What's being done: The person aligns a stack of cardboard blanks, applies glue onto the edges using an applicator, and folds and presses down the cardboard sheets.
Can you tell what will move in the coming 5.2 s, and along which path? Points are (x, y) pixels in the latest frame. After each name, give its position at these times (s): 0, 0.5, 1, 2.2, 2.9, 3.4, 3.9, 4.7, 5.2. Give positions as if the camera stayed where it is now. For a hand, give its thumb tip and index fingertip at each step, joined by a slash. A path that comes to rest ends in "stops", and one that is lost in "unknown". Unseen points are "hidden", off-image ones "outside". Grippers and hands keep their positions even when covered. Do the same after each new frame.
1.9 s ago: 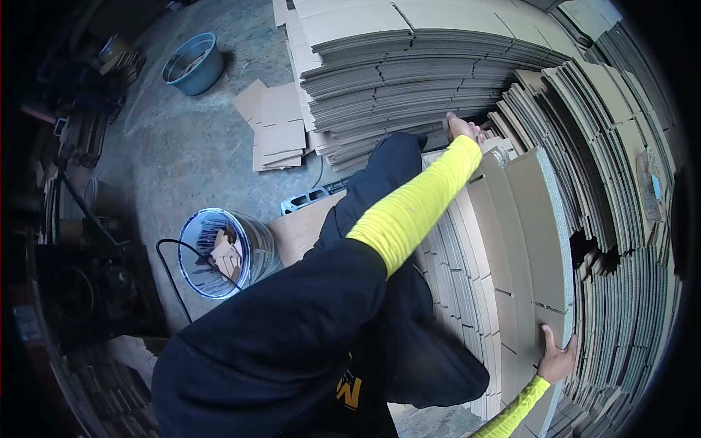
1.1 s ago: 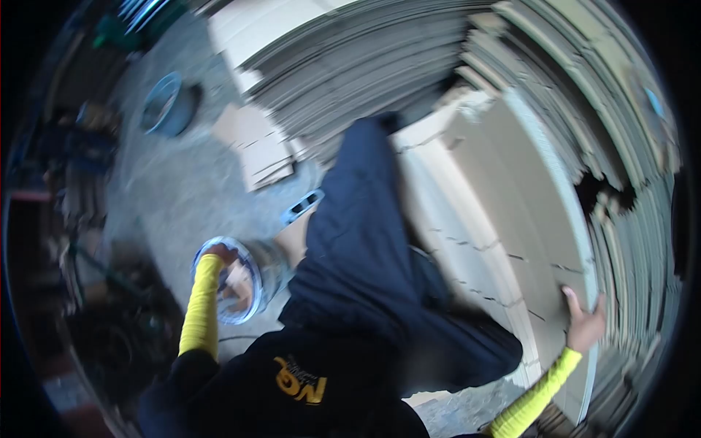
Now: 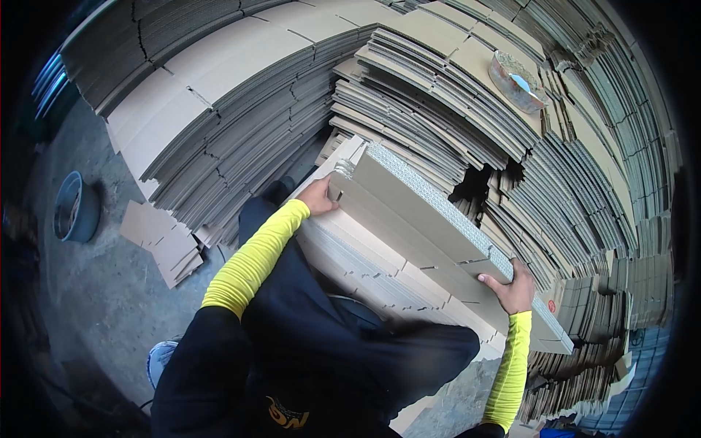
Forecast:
bundle of flat cardboard blanks: (440, 235) (438, 238) (451, 248) (459, 254) (460, 252) (461, 248) (441, 249) (488, 274) (505, 293)
small cardboard offcuts: (335, 186) (336, 186) (324, 187) (314, 167) (318, 196) (321, 221) (196, 374) hidden hidden
left hand: (336, 205)/(339, 174) (337, 203)/(342, 183) (333, 202)/(330, 192) (298, 175)/(310, 158) (332, 205)/(330, 204) (330, 221)/(334, 226) (167, 363)/(158, 364) (448, 240)/(452, 226) (496, 244)/(471, 222)
right hand: (481, 277)/(508, 265) (482, 275)/(512, 249) (482, 277)/(512, 265) (481, 280)/(508, 269) (481, 277)/(508, 268) (482, 276)/(510, 262) (489, 268)/(519, 249) (457, 262)/(481, 239) (526, 296)/(539, 292)

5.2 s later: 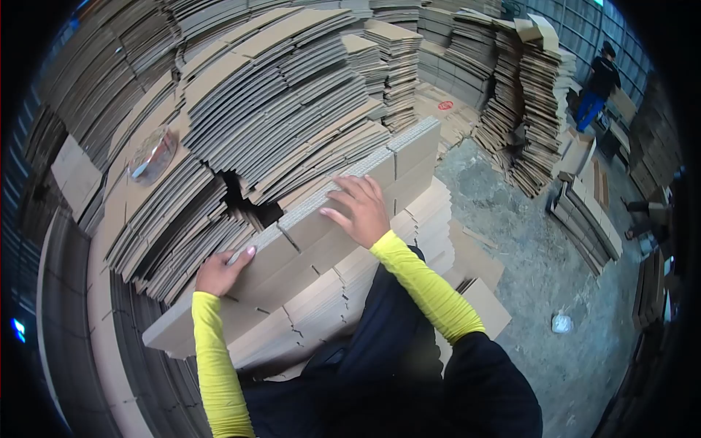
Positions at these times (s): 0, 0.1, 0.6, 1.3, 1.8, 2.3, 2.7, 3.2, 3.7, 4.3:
bundle of flat cardboard blanks: (312, 241) (316, 239) (322, 231) (327, 232) (331, 233) (326, 232) (329, 232) (329, 233) (332, 232) (334, 229)
left hand: (248, 250)/(236, 259) (248, 251)/(241, 265) (251, 244)/(241, 256) (258, 235)/(260, 247) (273, 227)/(259, 248) (272, 219)/(267, 230) (281, 217)/(276, 226) (284, 206)/(280, 221) (296, 204)/(278, 229) (324, 234)/(280, 224)
right hand: (321, 216)/(325, 194) (334, 220)/(331, 197) stops

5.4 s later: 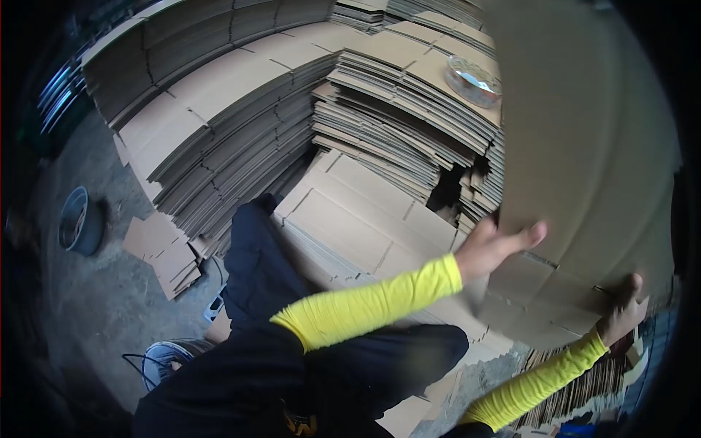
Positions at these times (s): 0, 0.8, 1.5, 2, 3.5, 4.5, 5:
bundle of flat cardboard blanks: (580, 186) (374, 241) (378, 238) (382, 238) (390, 252) stops
left hand: (541, 233)/(536, 219) (420, 273)/(429, 284) (423, 279)/(425, 294) (301, 207)/(269, 216) (449, 109)/(446, 97) (481, 66)/(479, 58) (482, 74)/(476, 67)
right hand: (635, 277)/(634, 272) (445, 217)/(462, 227) (426, 249)/(435, 247) stops

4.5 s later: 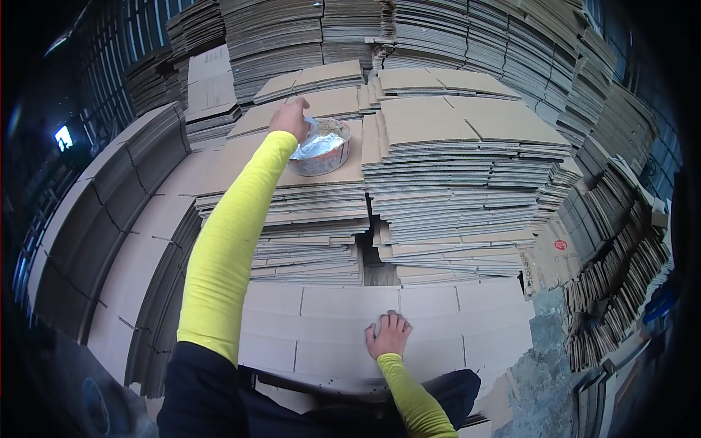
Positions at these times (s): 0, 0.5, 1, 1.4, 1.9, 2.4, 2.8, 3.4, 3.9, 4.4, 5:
light blue glue applicator: (310, 131) (316, 134) (269, 112) (213, 283) (219, 314) (219, 315) (225, 318) (227, 317) (228, 314) stops
left hand: (310, 123)/(305, 115) (318, 129)/(311, 125) (253, 114)/(254, 113) (195, 276)/(199, 273) (216, 322)/(215, 317) (221, 315)/(213, 309) (221, 317)/(216, 311) (224, 316)/(220, 308) (223, 311)/(219, 303) stops

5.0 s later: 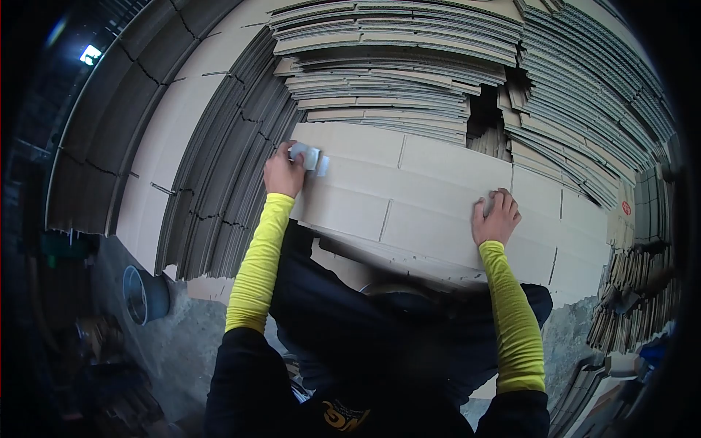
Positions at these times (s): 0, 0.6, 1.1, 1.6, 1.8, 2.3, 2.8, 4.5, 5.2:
light blue glue applicator: (305, 155) (310, 168) (301, 163) (297, 160) (302, 161) (294, 165) (289, 159) (287, 169) (282, 148)
left hand: (301, 155)/(294, 144) (306, 166)/(298, 155) (295, 159)/(288, 149) (295, 156)/(287, 146) (297, 161)/(288, 151) (289, 161)/(282, 152) (285, 156)/(279, 148) (284, 167)/(274, 160) (278, 151)/(270, 143)

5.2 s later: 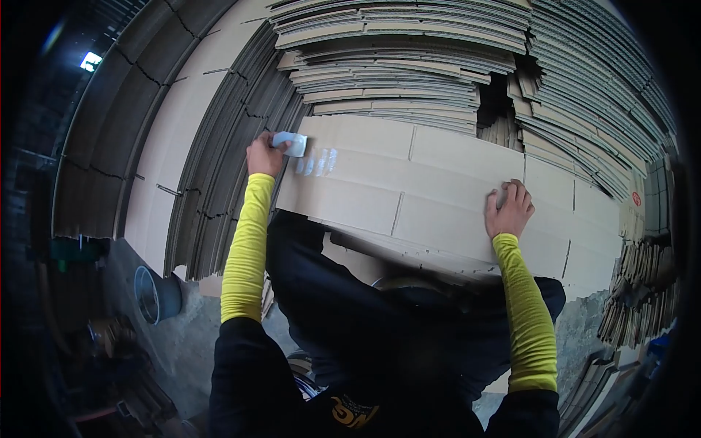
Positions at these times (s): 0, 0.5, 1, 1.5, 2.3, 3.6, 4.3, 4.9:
light blue glue applicator: (289, 143) (300, 156) (294, 155) (290, 152) (277, 138) outside outside hidden
left hand: (285, 147)/(276, 138) (296, 152)/(288, 145) (292, 153)/(281, 145) (288, 151)/(280, 144) (277, 140)/(263, 133) outside outside unknown

